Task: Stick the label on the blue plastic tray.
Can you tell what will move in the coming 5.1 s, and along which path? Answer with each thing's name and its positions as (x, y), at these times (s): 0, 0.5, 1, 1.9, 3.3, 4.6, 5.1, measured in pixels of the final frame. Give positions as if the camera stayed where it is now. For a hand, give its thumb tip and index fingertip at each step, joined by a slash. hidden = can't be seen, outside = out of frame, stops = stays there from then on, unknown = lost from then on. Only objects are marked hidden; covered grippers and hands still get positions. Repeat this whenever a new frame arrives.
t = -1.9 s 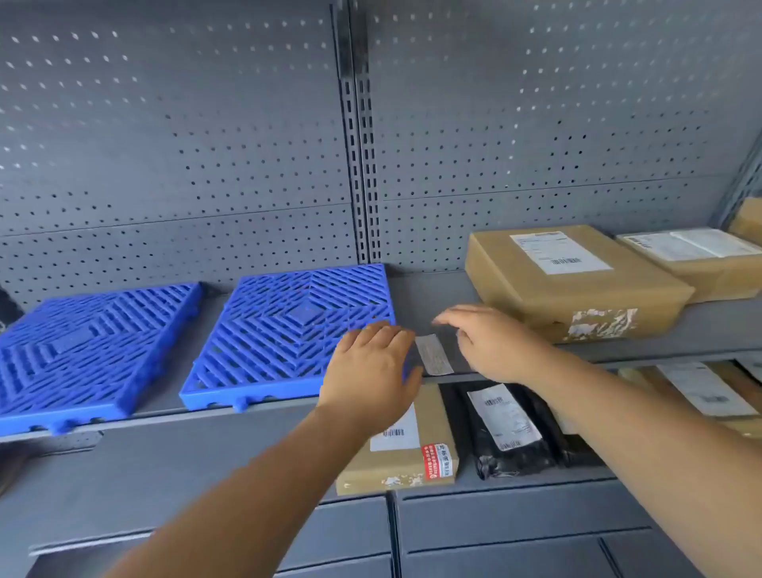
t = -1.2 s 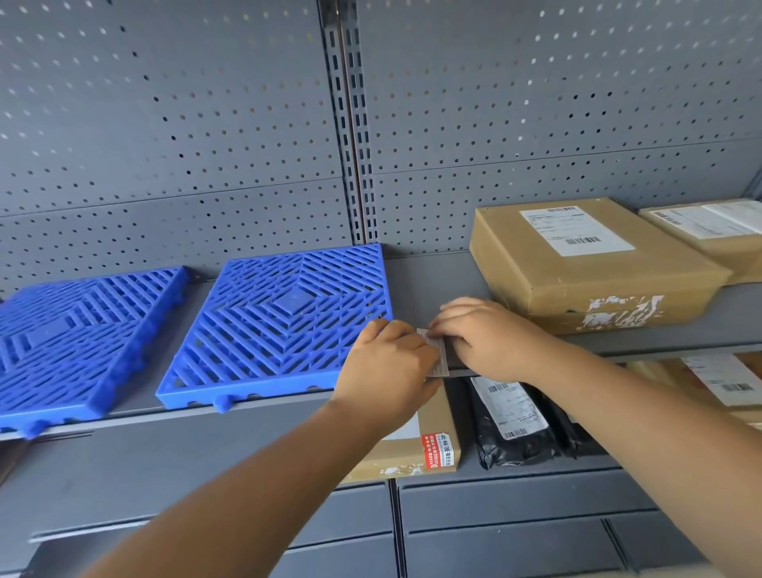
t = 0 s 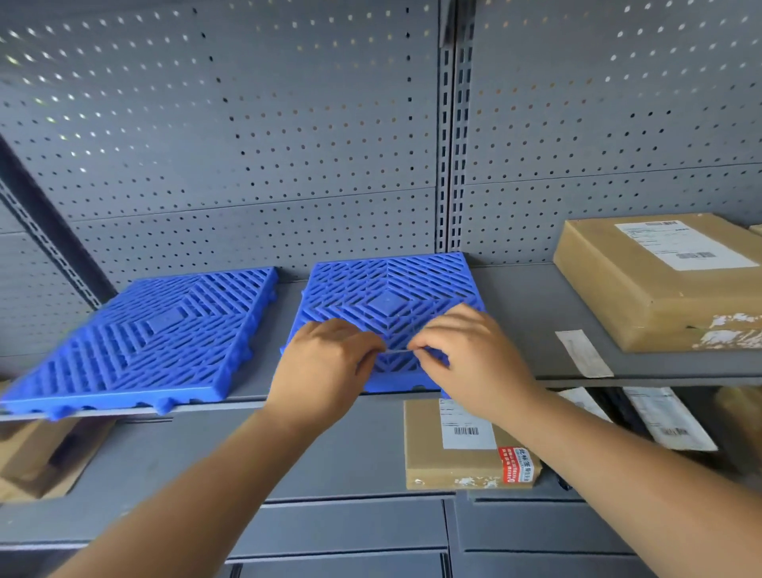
white paper label: (585, 353) (585, 353) (585, 353) (590, 357) (258, 329) (143, 379) (139, 379)
left hand: (365, 352)/(374, 353) (369, 375)/(373, 369) (401, 369)/(406, 349) (574, 407)/(582, 381) (204, 332)/(216, 330) (66, 394)/(80, 386) (70, 389)/(71, 373)
right hand: (423, 351)/(416, 356) (413, 377)/(406, 375) (482, 342)/(467, 330) (633, 382)/(590, 358) (273, 323)/(268, 324) (115, 387)/(126, 396) (121, 381)/(131, 364)

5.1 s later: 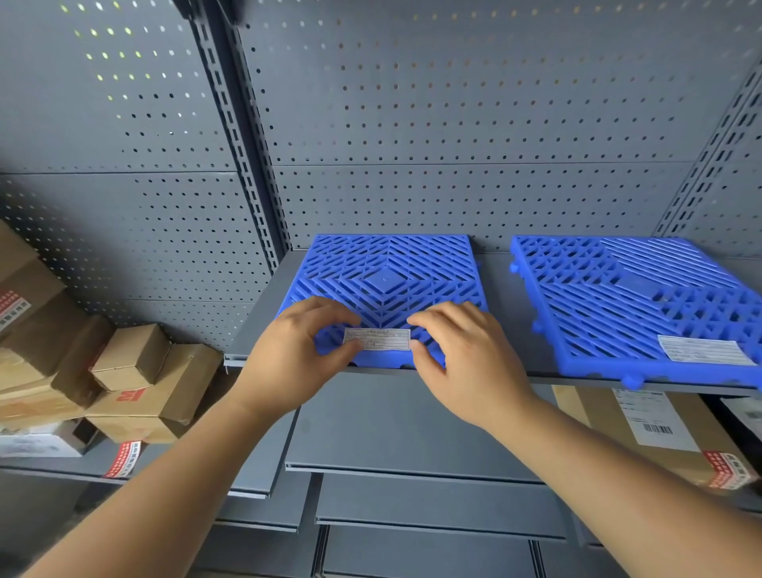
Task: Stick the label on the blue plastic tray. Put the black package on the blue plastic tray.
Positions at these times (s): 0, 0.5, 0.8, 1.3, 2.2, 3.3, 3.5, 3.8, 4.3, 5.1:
black package with white shipping label: (741, 423) (741, 423) (741, 423) (741, 423) (741, 423) (749, 436) (752, 439) outside outside outside
left hand: (353, 343)/(356, 327) (515, 325)/(479, 271) outside/(716, 299) outside outside outside outside outside outside outside
right hand: (421, 341)/(417, 324) (554, 330)/(572, 291) outside outside outside outside outside outside outside outside

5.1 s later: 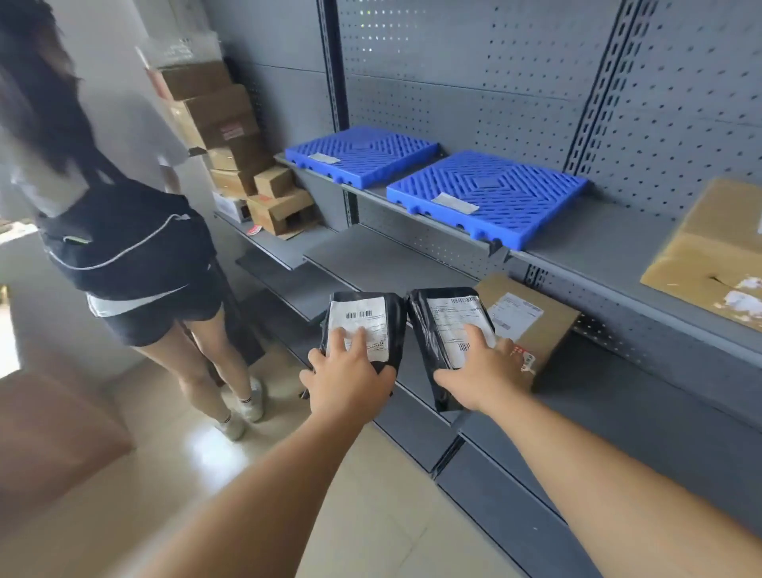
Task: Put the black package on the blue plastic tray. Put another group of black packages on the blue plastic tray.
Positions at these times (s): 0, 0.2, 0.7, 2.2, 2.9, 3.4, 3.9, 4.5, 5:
black package with white shipping label: (362, 333) (283, 312) (192, 249) (305, 100) (328, 105) (324, 111) (315, 112) hidden hidden
black package with white shipping label: (456, 335) (367, 302) (268, 233) (359, 104) (375, 119) (369, 124) (374, 132) (374, 132) hidden
left hand: (387, 363)/(363, 331) (306, 338)/(284, 311) (213, 271)/(193, 249) (313, 118)/(309, 102) (334, 123)/(336, 108) (333, 127)/(337, 115) (359, 112)/(368, 97) (488, 183)/(517, 150) (734, 461)/outside
right hand: (440, 373)/(466, 332) (356, 339)/(380, 302) (258, 265)/(287, 229) (342, 125)/(377, 107) (353, 131)/(386, 121) (349, 130)/(385, 120) (372, 105)/(406, 106) (505, 184)/(567, 180) outside

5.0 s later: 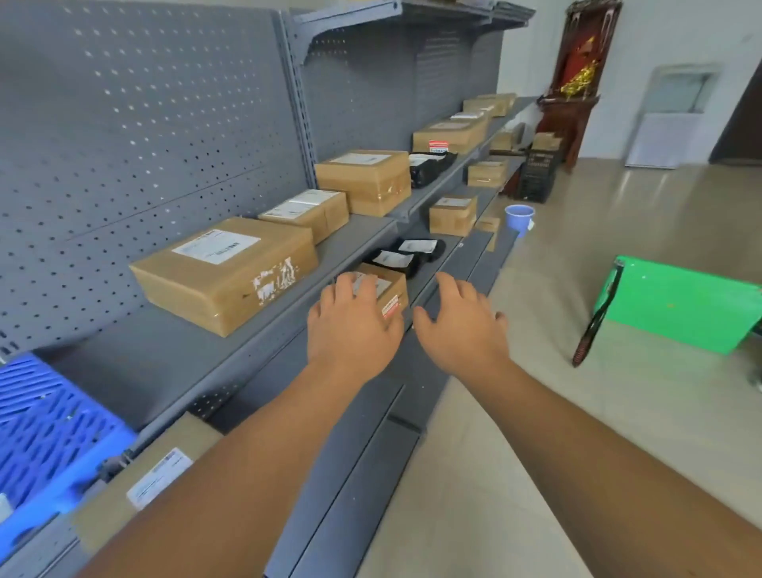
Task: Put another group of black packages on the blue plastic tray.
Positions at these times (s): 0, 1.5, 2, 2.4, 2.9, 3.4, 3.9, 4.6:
left hand: (401, 310)/(372, 279) (554, 207)/(546, 193) (533, 185)/(526, 174) (500, 189)/(489, 183) (454, 214)/(436, 213) (424, 238)/(408, 244) (415, 252)/(398, 252) (420, 257)/(403, 258)
right hand: (420, 303)/(437, 275) (575, 216)/(592, 201) (550, 195)/(564, 185) (510, 189)/(515, 179) (460, 212)/(453, 203) (431, 236)/(425, 230) (423, 255)/(410, 242) (431, 252)/(419, 243)

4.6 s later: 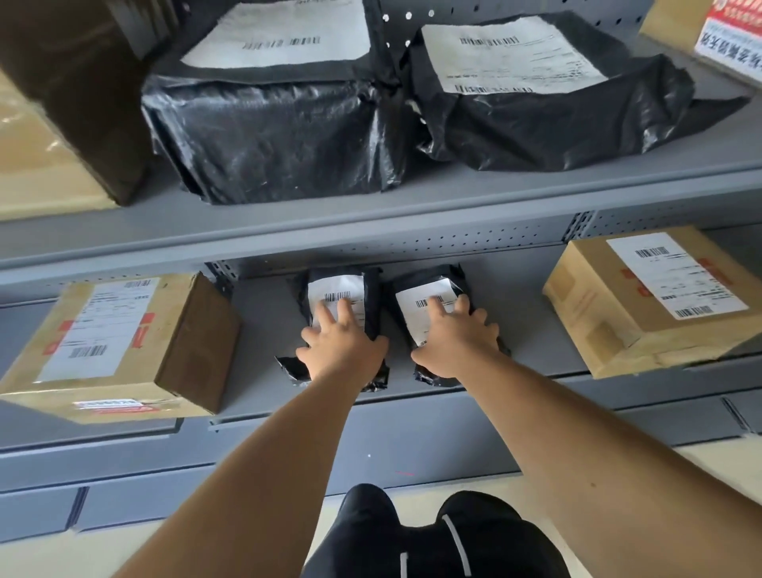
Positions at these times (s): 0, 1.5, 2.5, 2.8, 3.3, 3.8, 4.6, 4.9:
small crumpled black package: (338, 316) outside hidden hidden hidden hidden hidden hidden
small crumpled black package: (433, 316) outside hidden hidden hidden hidden hidden hidden
left hand: (379, 340)/(346, 313) outside unknown
right hand: (421, 351)/(435, 305) outside unknown

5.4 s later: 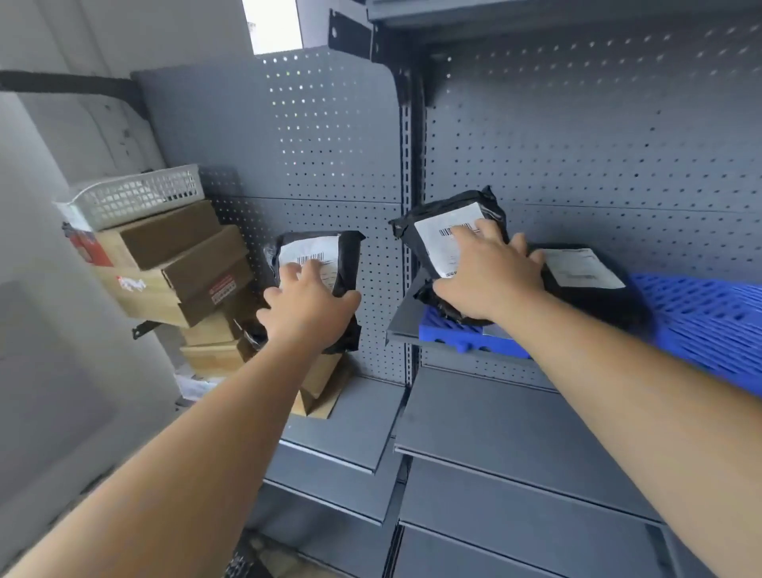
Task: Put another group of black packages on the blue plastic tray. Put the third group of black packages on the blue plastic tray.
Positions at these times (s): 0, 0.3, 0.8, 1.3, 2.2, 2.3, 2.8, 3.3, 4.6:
small crumpled black package: (314, 277) (401, 242) (472, 236) (477, 245) (474, 252) (474, 252) hidden hidden hidden
small crumpled black package: (458, 244) (565, 218) (584, 234) (570, 250) (580, 255) (580, 255) hidden hidden hidden
left hand: (352, 291)/(315, 265) (439, 256)/(405, 229) (502, 246)/(470, 223) (516, 243)/(492, 221) outside outside unknown
right hand: (438, 283)/(455, 239) (544, 251)/(564, 214) (564, 251)/(587, 227) (552, 238)/(581, 232) outside outside unknown

